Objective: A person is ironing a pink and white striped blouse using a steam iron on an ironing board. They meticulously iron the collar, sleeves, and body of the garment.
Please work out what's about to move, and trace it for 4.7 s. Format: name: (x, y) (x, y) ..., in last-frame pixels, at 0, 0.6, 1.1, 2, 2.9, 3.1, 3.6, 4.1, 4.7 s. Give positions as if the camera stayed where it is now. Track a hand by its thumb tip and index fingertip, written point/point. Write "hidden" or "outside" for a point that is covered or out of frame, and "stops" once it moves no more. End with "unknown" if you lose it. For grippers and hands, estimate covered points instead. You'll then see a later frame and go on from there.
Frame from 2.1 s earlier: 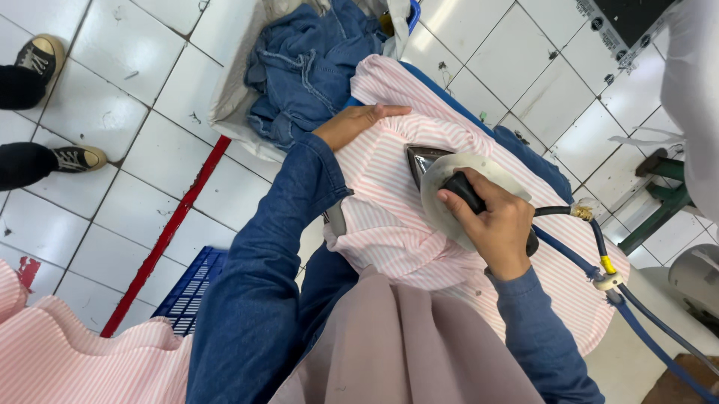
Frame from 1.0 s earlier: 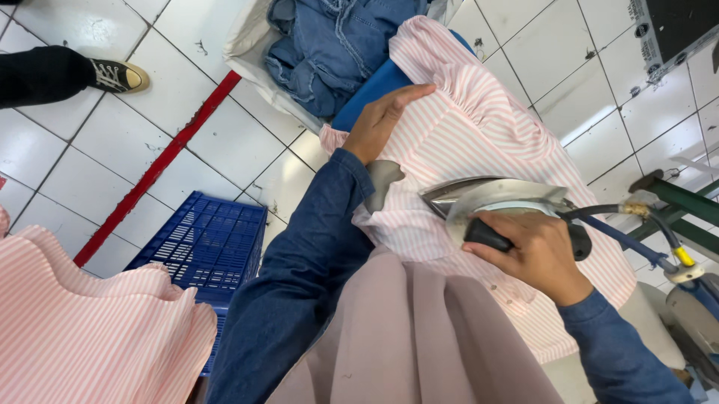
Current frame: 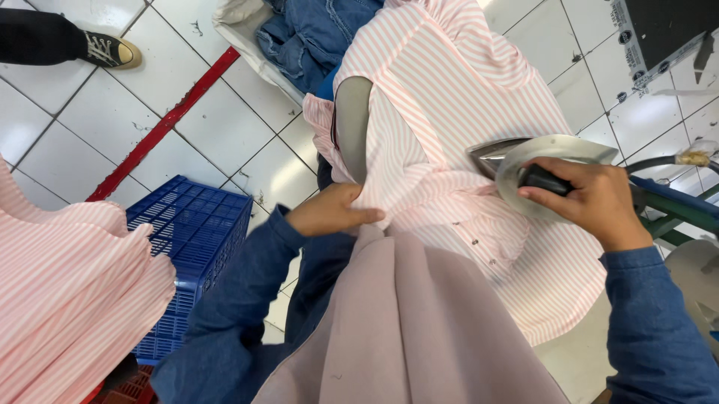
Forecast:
steam iron with black handle: (545, 176) (596, 234) (446, 168) (560, 158) (507, 164) (514, 167) (512, 174) (523, 181) (518, 181)
pink and white striped blouse: (466, 168) (482, 190) (495, 144) (462, 147) (461, 206) (462, 208) (457, 196) (451, 168) (455, 166)
left hand: (386, 222)/(382, 220) (500, 132)/(517, 99) (458, 66)/(492, 40) (426, 221)/(431, 188) (410, 211)/(413, 219) (405, 210)/(419, 210) (413, 214)/(418, 208) (414, 220)/(417, 201) (405, 232)/(403, 235)
right hand: (527, 199)/(535, 173) (598, 227)/(609, 220) (446, 157)/(465, 138) (547, 174)/(562, 151) (483, 193)/(487, 159) (496, 206)/(496, 171) (487, 209)/(493, 178) (497, 226)/(500, 193) (494, 228)/(496, 197)

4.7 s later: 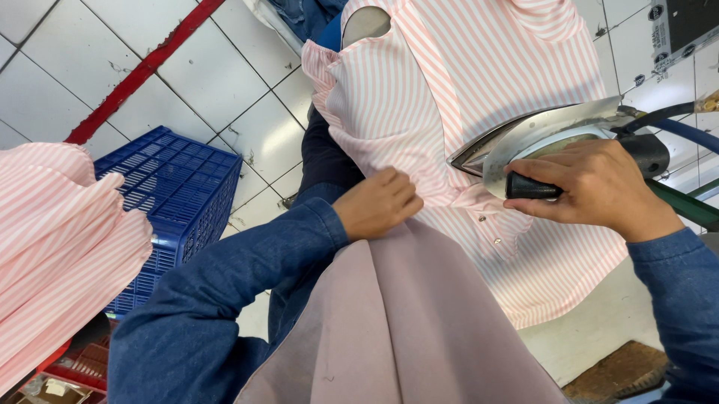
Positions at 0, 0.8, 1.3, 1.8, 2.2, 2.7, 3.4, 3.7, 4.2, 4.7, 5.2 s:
steam iron with black handle: (545, 157) (551, 151) (550, 153) (545, 153) (519, 156) (523, 149) (609, 281) (608, 329) (603, 333) (607, 335) (512, 234)
pink and white striped blouse: (472, 135) (479, 171) (476, 177) (479, 149) (481, 127) (479, 122) (474, 151) (473, 147) (485, 151) (541, 206) (523, 188)
left hand: (408, 206)/(405, 209) (432, 173)/(443, 161) (440, 170)/(465, 157) (428, 212)/(445, 195) (436, 224)/(433, 186) (422, 215)/(415, 173) outside outside/(324, 15) (307, 26)/(289, 6) (495, 346)/(540, 325) (477, 339)/(479, 328)
right hand: (509, 208)/(516, 173) (512, 199)/(521, 166) (510, 196)/(519, 165) (512, 207)/(518, 172) (484, 221)/(483, 183) (479, 193)/(496, 159) (665, 273)/(646, 287) (660, 323)/(688, 353) (487, 302)/(505, 314) (641, 322)/(687, 346) (502, 240)/(519, 211)

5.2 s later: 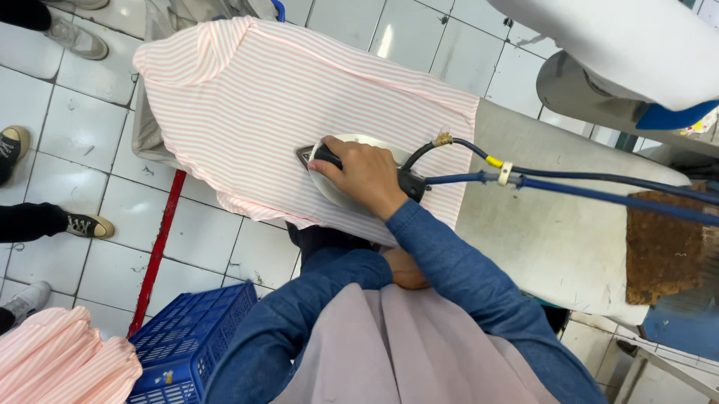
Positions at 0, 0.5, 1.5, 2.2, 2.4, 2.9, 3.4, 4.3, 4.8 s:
steam iron with black handle: (357, 171) (444, 180) (293, 81) (246, 98) (217, 92) (348, 133) (551, 205) stops
pink and white striped blouse: (303, 129) (318, 140) (257, 110) (216, 64) (210, 52) (278, 102) (322, 139) (311, 119) (310, 125)
left hand: (444, 288)/(445, 279) (244, 77)/(249, 60) (235, 94)/(230, 90) (165, 35)/(199, 35) (130, 11)/(199, 31) (143, 59)/(156, 55) (165, 125)/(174, 129) (423, 242)/(425, 199) (451, 274)/(468, 245)
right hand: (322, 173)/(335, 149) (430, 162)/(435, 151) (252, 64)/(265, 43) (179, 83)/(199, 70) (144, 88)/(166, 66) (308, 113)/(319, 97) (468, 193)/(495, 187) (410, 111)/(444, 82) (558, 176)/(581, 177)

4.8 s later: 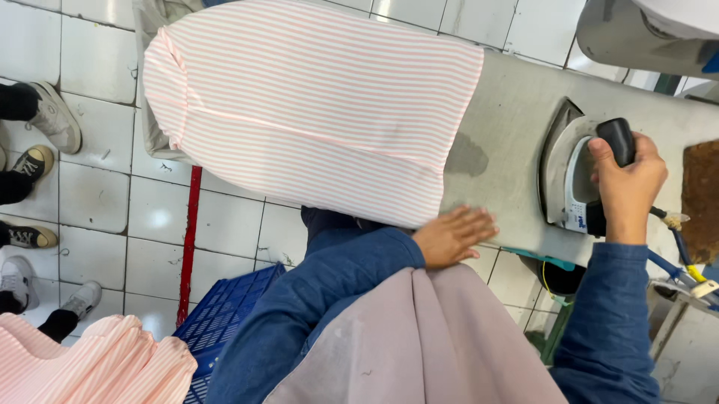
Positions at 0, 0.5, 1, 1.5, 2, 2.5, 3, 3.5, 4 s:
steam iron with black handle: (584, 171) (505, 203) (556, 174) (534, 175) (438, 190) (455, 181) (365, 136) (431, 165) (254, 99)
pink and white striped blouse: (315, 112) (313, 103) (323, 103) (316, 96) (318, 80) (310, 92) (325, 109) (329, 107) (319, 92)
left hand: (480, 253)/(497, 223) (448, 165)/(464, 134) (451, 180)/(469, 135) (454, 145)/(471, 109) (478, 123)/(506, 83) (477, 93)/(504, 57) (208, 91)/(190, 58) (179, 101)/(178, 82) (181, 113)/(171, 86)
right hand: (598, 140)/(625, 139) (509, 181)/(536, 183) (432, 220)/(447, 222) (518, 166)/(541, 149) (464, 151)/(483, 156) (455, 151)/(476, 139) (313, 156)/(314, 130) (387, 184)/(386, 157) (181, 104)/(183, 75)

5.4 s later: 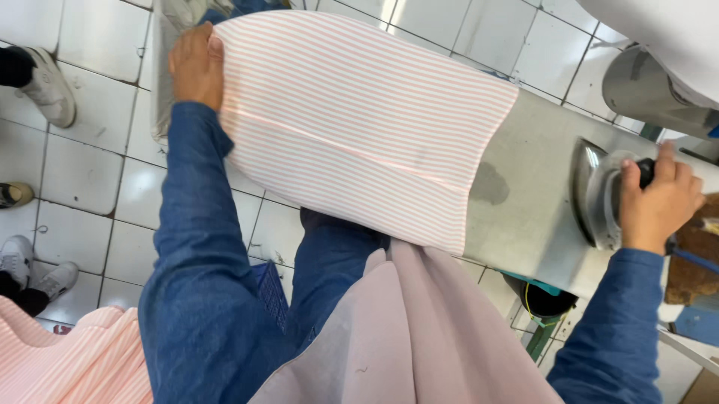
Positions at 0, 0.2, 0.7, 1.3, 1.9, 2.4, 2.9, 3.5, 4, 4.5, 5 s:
steam iron with black handle: (618, 196) (617, 202) (617, 202) (617, 202) (617, 202) (561, 206) (347, 166) (265, 145) (199, 40) (410, 212) (628, 222)
pink and white striped blouse: (359, 123) (346, 121) (376, 130) (373, 109) (388, 124) (388, 125) (360, 113) (329, 105) (316, 132) (374, 125) (400, 126)
left hand: (224, 43)/(227, 28) (184, 47)/(198, 66) (194, 101)/(206, 103) outside (204, 116)/(180, 95) (280, 140)/(271, 150) (239, 145)/(234, 136) (179, 69)/(188, 41) (172, 98)/(202, 73) (217, 60)/(214, 54) (228, 43)/(224, 36)
right hand: (612, 172)/(649, 152) (467, 148)/(487, 144) (515, 203)/(532, 204) (515, 172)/(540, 166) (497, 235)/(532, 212) (564, 186)/(573, 179) (318, 151)/(333, 130) (229, 138)/(241, 111) outside (414, 195)/(414, 179) (630, 175)/(680, 181)

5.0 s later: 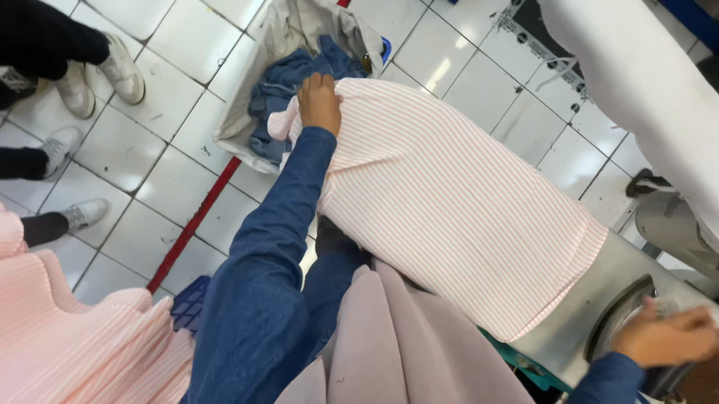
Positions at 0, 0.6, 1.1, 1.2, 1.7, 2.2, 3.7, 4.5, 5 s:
steam iron with black handle: (635, 331) (635, 331) (635, 331) (635, 331) (446, 265) (393, 157) (633, 303) (634, 330) (465, 225)
pink and white striped blouse: (449, 202) (431, 205) (432, 207) (431, 208) (442, 198) (451, 202) (446, 213) (446, 215) (445, 203)
left hand: (337, 101)/(337, 96) (288, 135)/(293, 127) (313, 166)/(294, 137) (290, 151)/(277, 130) (295, 123)/(293, 123) (331, 108)/(335, 98) (283, 124)/(284, 122) (421, 150)/(418, 146) (415, 123)/(429, 105)
right hand: (644, 300)/(688, 318) (545, 310)/(563, 313) (538, 346)/(579, 342) (612, 346)/(667, 361) (416, 269)/(427, 248) (360, 160)/(374, 150) (614, 320)/(613, 315) (671, 305)/(704, 318) (459, 207)/(476, 202)

